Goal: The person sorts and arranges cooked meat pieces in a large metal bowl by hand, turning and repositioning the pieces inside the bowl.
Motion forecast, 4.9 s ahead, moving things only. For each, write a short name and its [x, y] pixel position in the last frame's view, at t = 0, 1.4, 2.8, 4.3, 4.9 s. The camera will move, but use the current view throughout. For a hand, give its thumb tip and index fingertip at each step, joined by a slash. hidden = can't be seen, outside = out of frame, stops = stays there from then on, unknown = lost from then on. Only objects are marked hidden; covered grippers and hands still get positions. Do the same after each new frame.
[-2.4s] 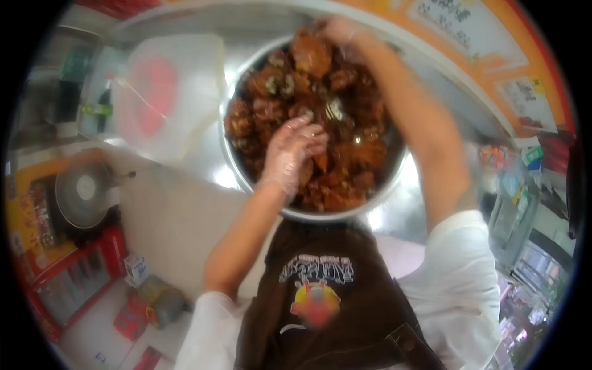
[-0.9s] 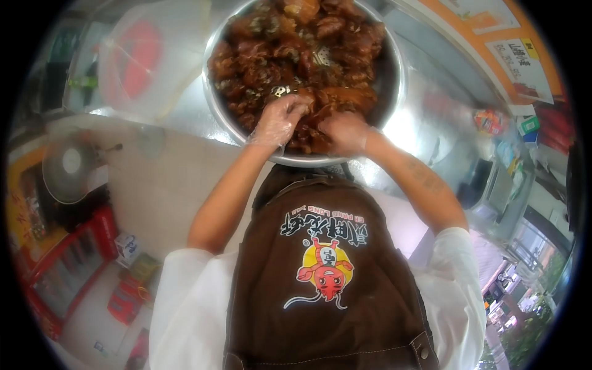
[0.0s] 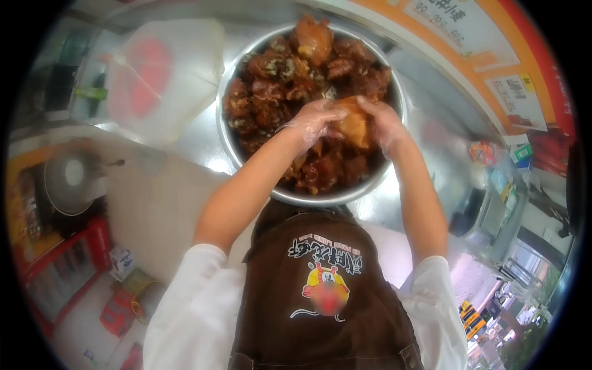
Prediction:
broad braised meat piece with skin: [353, 121] [318, 44] stops
reddish-brown braised meat slab: hidden [329, 168] [333, 140] [287, 39] [287, 39]
left hand: [346, 113]/[344, 106] [316, 111]/[314, 104] [315, 127]/[321, 122] [283, 74]/[285, 64] [323, 165]/[327, 158]
right hand: [357, 98]/[348, 100] [346, 141]/[341, 127] [343, 119]/[335, 116] [366, 146]/[366, 133] [347, 180]/[351, 149]

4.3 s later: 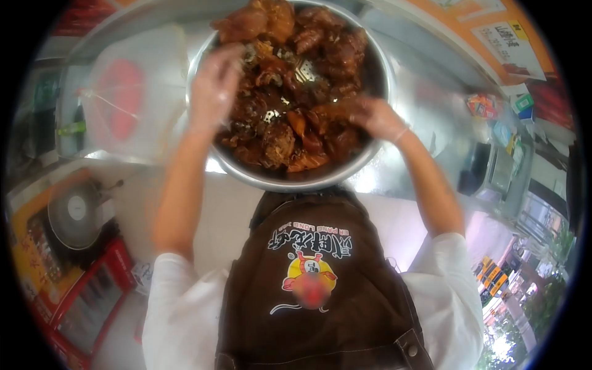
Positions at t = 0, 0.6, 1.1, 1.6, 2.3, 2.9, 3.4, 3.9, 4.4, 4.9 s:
small dark braised meat piece: [340, 142] [334, 144] [348, 130] [330, 118] [240, 76] [237, 83] [237, 83] [237, 83] [237, 83] hidden
orange-brown braised meat piece: [303, 131] [303, 131] [303, 131] [303, 131] [303, 131] [303, 131] [303, 131] [310, 137] [306, 138] [335, 93]
left hand: [237, 63]/[239, 52] [306, 148]/[309, 139] [346, 146]/[335, 139] [314, 126]/[318, 120] [215, 106]/[216, 98] [195, 118]/[195, 108] [242, 140]/[242, 130] [304, 122]/[291, 117] [302, 116]/[300, 113] [296, 60]/[298, 63]
right hand: [351, 118]/[349, 104] [338, 157]/[336, 123] [356, 150]/[341, 123] [337, 150]/[315, 102] [243, 95]/[236, 56] [233, 106]/[229, 71] [377, 108]/[374, 97] [314, 156]/[317, 129] [308, 149]/[311, 131] [333, 92]/[329, 84]

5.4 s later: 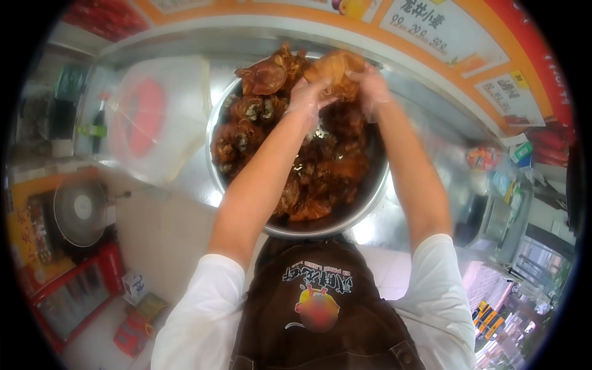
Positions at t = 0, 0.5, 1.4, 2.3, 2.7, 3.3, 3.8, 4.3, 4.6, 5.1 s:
amber braised meat piece with skin: [311, 210] [311, 210] [311, 210] [311, 210] [311, 210] [311, 210] [311, 210] [303, 214] [305, 208] [325, 165]
left hand: [329, 78]/[324, 71] [330, 69]/[319, 67] [318, 136]/[314, 123] [320, 76]/[320, 77] [315, 78]/[316, 78] [318, 133]/[319, 129] [295, 174]/[295, 166] [278, 201]/[277, 195] [276, 199]/[276, 193] [307, 160]/[313, 150]
right hand: [345, 70]/[342, 58] [353, 71]/[359, 65] [361, 74]/[367, 70] [376, 156]/[374, 151] [367, 168]/[365, 163] [386, 166]/[385, 159] [343, 175]/[345, 158] [310, 213]/[313, 194] [298, 221]/[306, 208] [327, 169]/[330, 155]

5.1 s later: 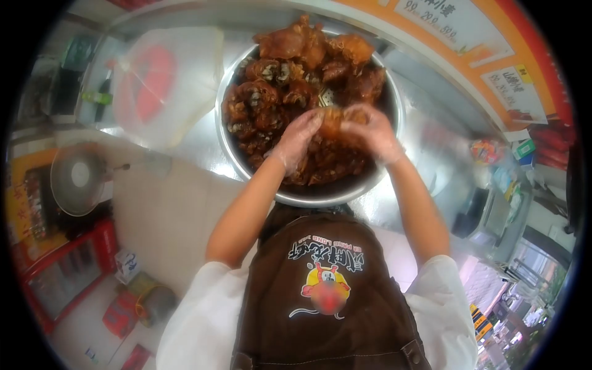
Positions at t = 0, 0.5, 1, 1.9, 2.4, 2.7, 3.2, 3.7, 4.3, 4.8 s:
amber braised meat piece with skin: [339, 126] [328, 38] [333, 43] [340, 51] [340, 51] [340, 51] [340, 51] [340, 51] [340, 51] hidden
left hand: [321, 117]/[327, 112] [321, 37]/[321, 36] [327, 50]/[323, 46] [287, 134]/[290, 133] [265, 164]/[265, 155] [275, 166]/[276, 154] [300, 169]/[301, 157] [283, 169]/[280, 163] [278, 172]/[276, 164] [276, 171]/[275, 166]
right hand: [342, 126]/[344, 115] [332, 19]/[332, 21] [337, 30]/[343, 28] [369, 110]/[365, 101] [316, 166]/[312, 157] [323, 178]/[320, 168] [346, 162]/[346, 151] [318, 152]/[300, 143] [320, 163]/[302, 149] [313, 160]/[301, 146]

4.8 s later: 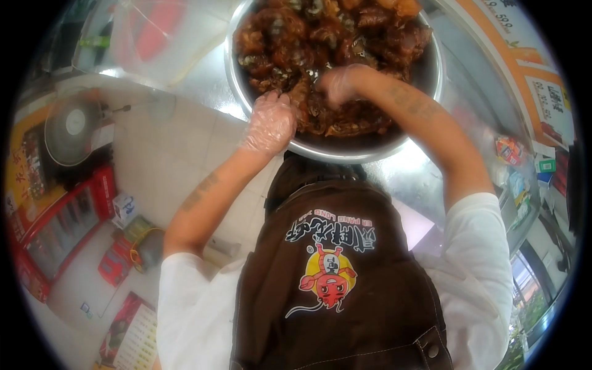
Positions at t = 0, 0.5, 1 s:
right hand: [336, 109]/[324, 91] [347, 111]/[330, 96] [352, 113]/[334, 101]

